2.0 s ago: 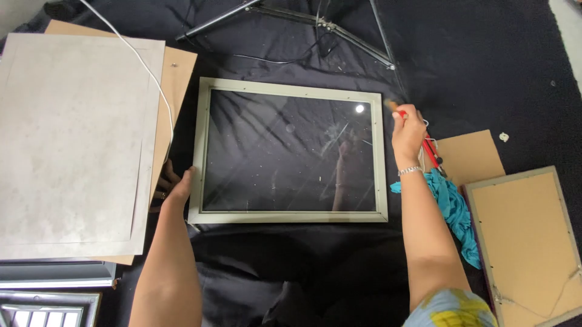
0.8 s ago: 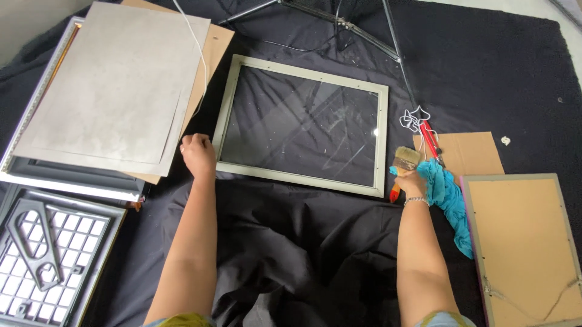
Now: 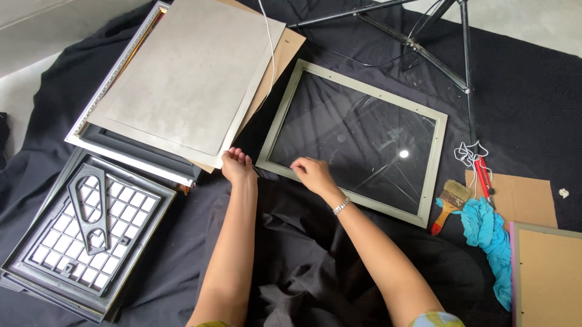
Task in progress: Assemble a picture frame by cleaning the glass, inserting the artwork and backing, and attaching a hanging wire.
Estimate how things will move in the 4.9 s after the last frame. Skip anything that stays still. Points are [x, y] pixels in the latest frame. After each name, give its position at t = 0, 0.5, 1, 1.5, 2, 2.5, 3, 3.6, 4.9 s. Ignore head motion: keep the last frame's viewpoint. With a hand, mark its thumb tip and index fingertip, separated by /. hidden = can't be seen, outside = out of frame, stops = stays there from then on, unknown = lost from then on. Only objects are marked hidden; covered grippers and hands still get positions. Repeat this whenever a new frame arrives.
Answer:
off-white artwork sheet: [191, 80] [187, 125] [173, 133] [169, 144] [169, 148] [182, 152] [181, 155] [163, 140] [358, 137]
left hand: [226, 152]/[233, 150] [176, 209]/[186, 206] [172, 205]/[169, 223] [145, 217]/[144, 222] [139, 214]/[148, 216] [172, 227]/[159, 244] [176, 234]/[163, 234] [157, 232]/[145, 231] [306, 155]/[286, 145]
right hand: [293, 167]/[291, 167] [271, 108]/[264, 124] [261, 122]/[275, 110] [251, 105]/[261, 114] [260, 118]/[266, 117] [260, 127]/[272, 124] [250, 130]/[258, 132] [246, 103]/[265, 120] [437, 195]/[452, 188]

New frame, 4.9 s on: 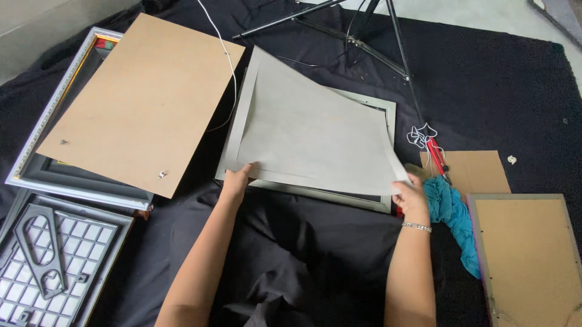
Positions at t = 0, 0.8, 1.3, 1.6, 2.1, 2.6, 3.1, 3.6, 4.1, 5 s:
off-white artwork sheet: [309, 136] [313, 129] [315, 128] [311, 128] [309, 124] [308, 129] [325, 177] stops
brown backing board with metal hangers: [145, 104] [145, 104] [145, 104] [145, 104] [145, 104] [145, 104] [145, 104] [136, 104] [125, 115] [176, 121]
left hand: [255, 161]/[237, 155] [228, 160]/[230, 150] [250, 172]/[240, 159] [262, 178]/[244, 153] [274, 180]/[260, 149] [254, 167]/[235, 148] [237, 147]/[217, 147] [162, 141]/[177, 145] [133, 158]/[142, 160] [163, 186]/[170, 180]
right hand: [391, 181]/[404, 172] [387, 188]/[389, 181] [359, 188]/[366, 172] [352, 187]/[365, 170] [342, 184]/[358, 165] [348, 180]/[366, 167] [357, 176]/[373, 166] [348, 170]/[350, 165] [231, 79]/[228, 91] [292, 114]/[283, 124]

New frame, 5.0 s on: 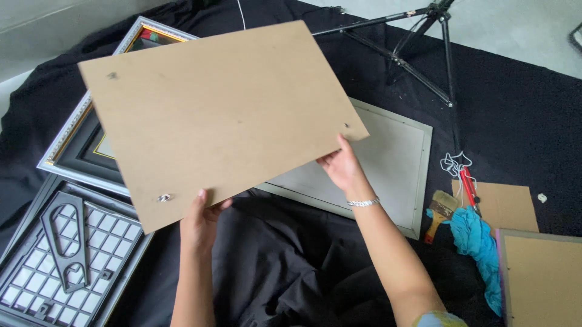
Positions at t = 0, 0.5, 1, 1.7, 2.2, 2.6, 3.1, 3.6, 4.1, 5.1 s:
brown backing board with metal hangers: [218, 123] [345, 149] [351, 155] [354, 150] stops
left hand: [203, 191]/[209, 185] [297, 178]/[300, 177] [298, 172]/[301, 174] [257, 161]/[254, 155] [255, 168]/[257, 160] [254, 173]/[256, 164] [253, 173]/[254, 166] [253, 170]/[257, 168] [244, 170]/[246, 164] [264, 174]/[246, 164]
right hand: [337, 130]/[324, 137] [440, 194]/[441, 197] [430, 198]/[433, 204] [424, 196]/[429, 197] [421, 197]/[428, 194] [415, 199]/[421, 196] [415, 205]/[414, 201] [413, 201]/[417, 199] [411, 199]/[416, 197] [407, 202]/[410, 198]

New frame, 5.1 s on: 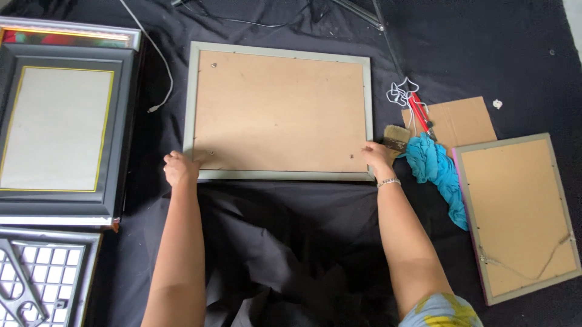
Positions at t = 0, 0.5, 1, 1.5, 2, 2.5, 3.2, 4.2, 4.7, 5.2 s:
left hand: [201, 163]/[177, 158] [204, 164]/[178, 158] [245, 157]/[229, 136] [294, 179]/[307, 164] [293, 179]/[307, 169] [290, 178]/[303, 169] [348, 174]/[361, 172] [346, 175]/[359, 175] [346, 173]/[355, 172] [352, 176]/[356, 173]
right hand: [360, 150]/[364, 145] [361, 152]/[362, 145] [372, 153]/[371, 151] [360, 156]/[359, 157] [363, 161]/[361, 155] [363, 163]/[360, 156] [358, 155]/[360, 155] stops

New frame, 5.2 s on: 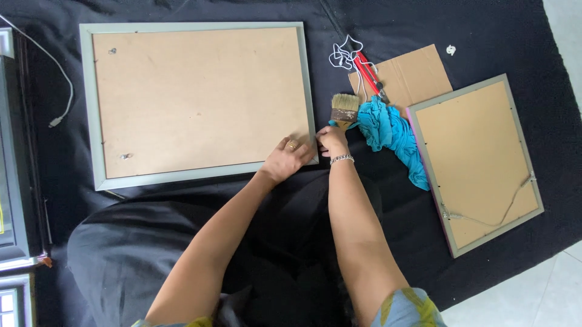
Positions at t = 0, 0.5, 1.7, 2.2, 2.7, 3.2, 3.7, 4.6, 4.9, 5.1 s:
left hand: [306, 158]/[310, 154] [296, 168]/[308, 156] [311, 157]/[319, 155] [311, 158]/[312, 157] [306, 148]/[302, 149] [305, 151]/[300, 154] [304, 151]/[299, 155] [298, 164]/[295, 164] [291, 174]/[294, 163] [268, 185]/[269, 157]
right hand: [315, 136]/[316, 135] [312, 134]/[312, 132] [309, 135]/[311, 132] [316, 137]/[315, 134] [318, 136]/[317, 137] [317, 132]/[316, 131] [320, 129]/[319, 125] [312, 127]/[312, 125] [303, 137]/[315, 125] [300, 143]/[316, 125]

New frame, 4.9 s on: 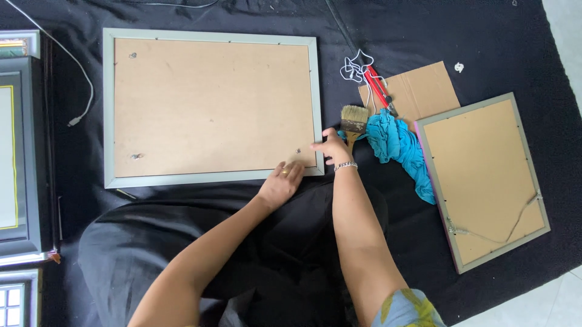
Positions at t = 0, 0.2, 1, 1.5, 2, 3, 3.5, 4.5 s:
left hand: [299, 182]/[302, 171] [275, 191]/[277, 163] [271, 179]/[266, 154] [136, 167]/[113, 169] [153, 171]/[127, 168] [165, 179]/[129, 157] [172, 174]/[133, 155] [174, 174]/[135, 153]
right hand: [312, 146]/[323, 135] [308, 151]/[325, 134] [310, 143]/[327, 135] [311, 142]/[329, 132] [324, 133]/[339, 125] [241, 167]/[248, 160] [245, 168]/[251, 160] [249, 162]/[255, 154]

